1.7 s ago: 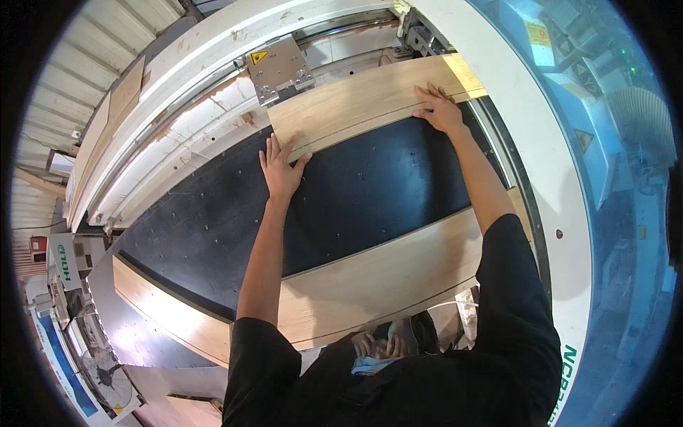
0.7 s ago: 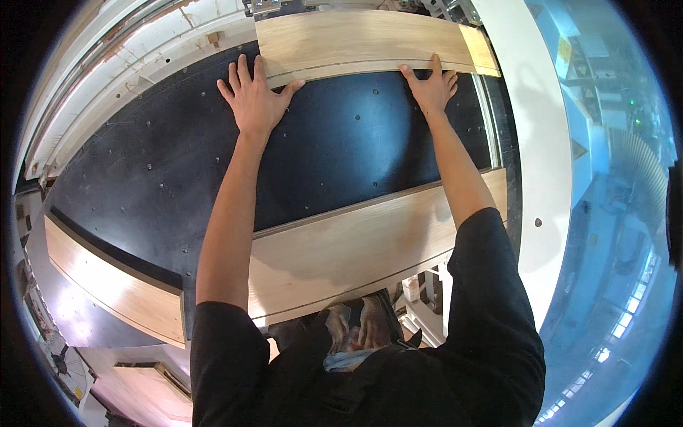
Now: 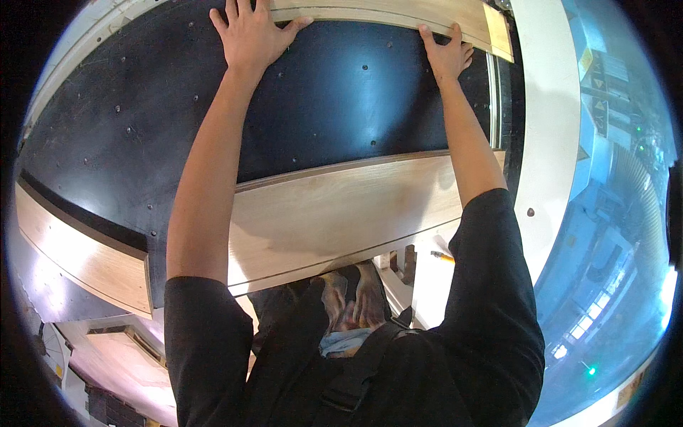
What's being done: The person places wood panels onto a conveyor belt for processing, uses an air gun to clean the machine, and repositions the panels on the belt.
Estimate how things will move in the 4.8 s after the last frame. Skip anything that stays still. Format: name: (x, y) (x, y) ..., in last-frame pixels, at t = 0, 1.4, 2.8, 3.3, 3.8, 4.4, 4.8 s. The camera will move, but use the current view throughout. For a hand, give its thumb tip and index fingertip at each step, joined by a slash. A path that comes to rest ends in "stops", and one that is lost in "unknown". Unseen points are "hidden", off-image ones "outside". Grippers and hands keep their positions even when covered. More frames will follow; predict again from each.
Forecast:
light wood panel with groove: (384, 11) (482, 32) stops
yellow air gun with metal nozzle: (444, 256) hidden (402, 252) (368, 249) (351, 245) (349, 243) (346, 243)
left hand: (307, 6)/outside (297, 16)/outside (325, 129)/(322, 98) (313, 197)/(336, 140) (269, 169)/(300, 136) (288, 183)/(311, 155) (305, 189)/(317, 164)
right hand: (417, 31)/(458, 25) (470, 250)/(480, 258) (388, 252)/(386, 248) (356, 254)/(358, 238) (341, 255)/(343, 235) (340, 253)/(342, 234) (337, 253)/(339, 232)

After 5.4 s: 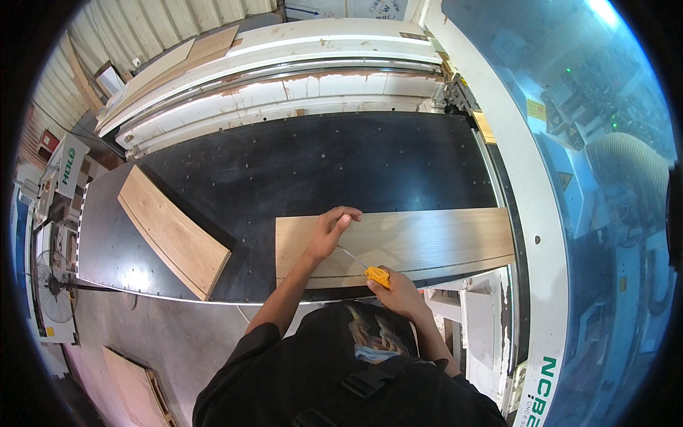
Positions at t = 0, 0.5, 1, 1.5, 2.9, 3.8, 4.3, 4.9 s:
yellow air gun with metal nozzle: (378, 276) (379, 277) (381, 273) (378, 275) (410, 262) (384, 302) (394, 283) (437, 268)
left hand: (350, 217)/(358, 216) (351, 218)/(359, 217) (349, 217)/(359, 216) (352, 220)/(360, 220) (345, 208)/(353, 203) (347, 207)/(355, 208) (349, 209)/(355, 211) (420, 301)/(432, 264)
right hand: (369, 281)/(374, 275) (369, 281)/(373, 276) (371, 278)/(375, 277) (369, 281)/(373, 276) (400, 264)/(403, 261) (374, 314)/(378, 308) (382, 288)/(384, 282) (427, 272)/(431, 254)

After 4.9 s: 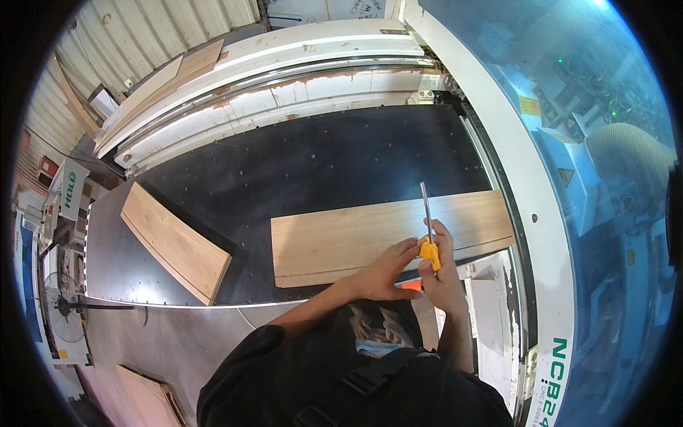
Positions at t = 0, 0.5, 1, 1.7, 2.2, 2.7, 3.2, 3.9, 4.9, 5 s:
light wood panel with groove: hidden hidden (468, 108) (468, 108) (468, 108) (468, 108) (468, 108) (468, 108) (409, 120) (408, 124)
yellow air gun with metal nozzle: (430, 253) (426, 310) (422, 317) (436, 249) (400, 266) (480, 243) (394, 293) (499, 244) (514, 265) (515, 277)
left hand: (418, 290)/(427, 251) (414, 322)/(430, 301) (407, 325)/(422, 311) (422, 277)/(427, 245) (336, 197)/(330, 182) (340, 201)/(337, 199) (338, 200)/(335, 198) (360, 182)/(356, 163) (372, 173)/(366, 144) unknown
right hand: (419, 258)/(423, 241) (502, 233)/(470, 249) (486, 208)/(486, 236) (425, 251)/(428, 233) (395, 273)/(402, 265) (470, 245)/(471, 250) (388, 304)/(390, 293) (489, 243)/(488, 254) (507, 262)/(508, 265) (509, 274)/(513, 275)

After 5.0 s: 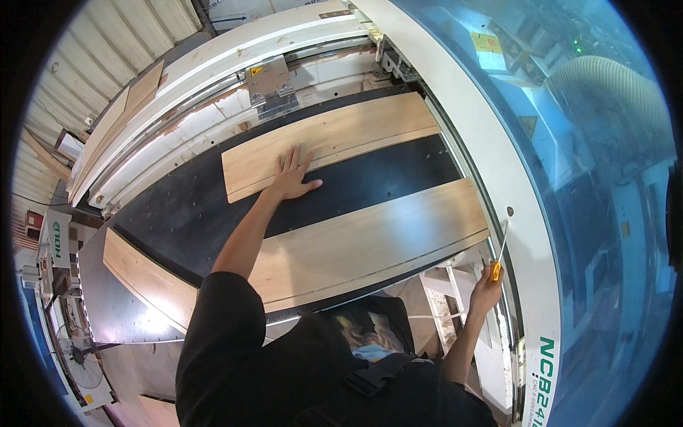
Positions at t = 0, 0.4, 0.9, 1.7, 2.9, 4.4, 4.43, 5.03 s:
light wood panel with groove: (333, 135) (319, 162) (317, 159) (286, 201) (150, 295) (148, 283) stops
light wood panel with groove: (366, 246) (366, 246) (366, 246) (366, 246) (366, 246) (350, 236) (351, 231) (340, 132)
yellow air gun with metal nozzle: (495, 270) (485, 290) (482, 298) stops
right hand: (489, 267)/(495, 265) (480, 286)/(487, 286) (424, 199)/(429, 185) (413, 147)/(418, 156) (231, 334)/(225, 329) (379, 265)/(377, 239) (376, 256)/(375, 230) (365, 145)/(366, 126)

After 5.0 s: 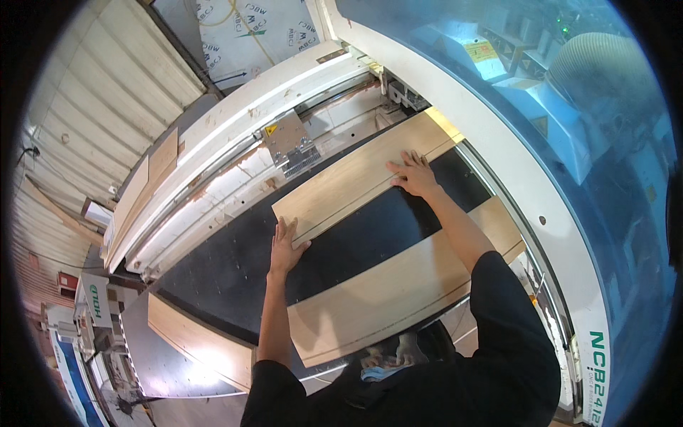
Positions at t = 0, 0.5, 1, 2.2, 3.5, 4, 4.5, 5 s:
light wood panel with groove: (365, 174) (366, 149) (364, 153) (365, 151) (405, 132) stops
left hand: (309, 244)/(294, 219) (312, 210)/(306, 197) (316, 208)/(294, 197) (317, 206)/(292, 195) (323, 205)/(310, 192) (310, 197)/(297, 190) (318, 204)/(304, 188) (319, 244)/(313, 226)
right hand: (391, 182)/(389, 163) (403, 156)/(404, 140) (397, 162)/(419, 137) (398, 160)/(421, 135) (457, 340)/(451, 342) (432, 341)/(435, 340) (422, 358)/(423, 357) (434, 349)/(436, 347)

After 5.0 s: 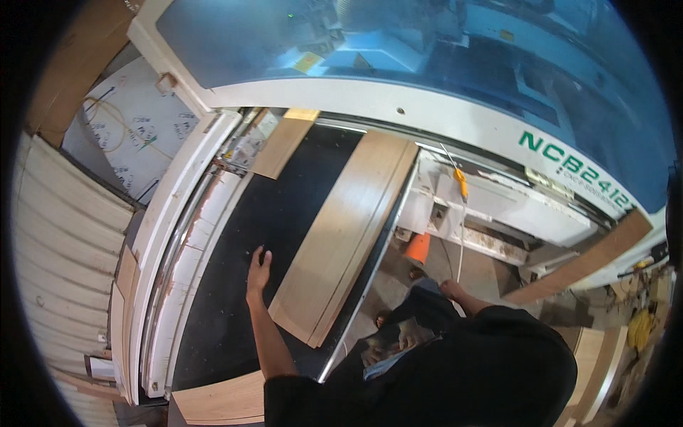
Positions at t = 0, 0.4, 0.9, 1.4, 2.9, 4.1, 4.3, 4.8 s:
yellow air gun with metal nozzle: (461, 181) (461, 181) (461, 181) (454, 188) (463, 216) hidden hidden hidden
left hand: (269, 256)/(258, 249) (359, 279)/(357, 273) (410, 310)/(414, 306) (409, 293)/(411, 292) (416, 302)/(417, 303) (396, 273)/(398, 270) (392, 270)/(394, 267) (385, 265)/(386, 262)
right hand: (435, 288)/(437, 288) (439, 279)/(442, 277) (433, 235)/(431, 236) (448, 195)/(449, 179) (451, 221)/(454, 222) (398, 256)/(400, 253) (385, 263)/(389, 259) (373, 270)/(376, 265)

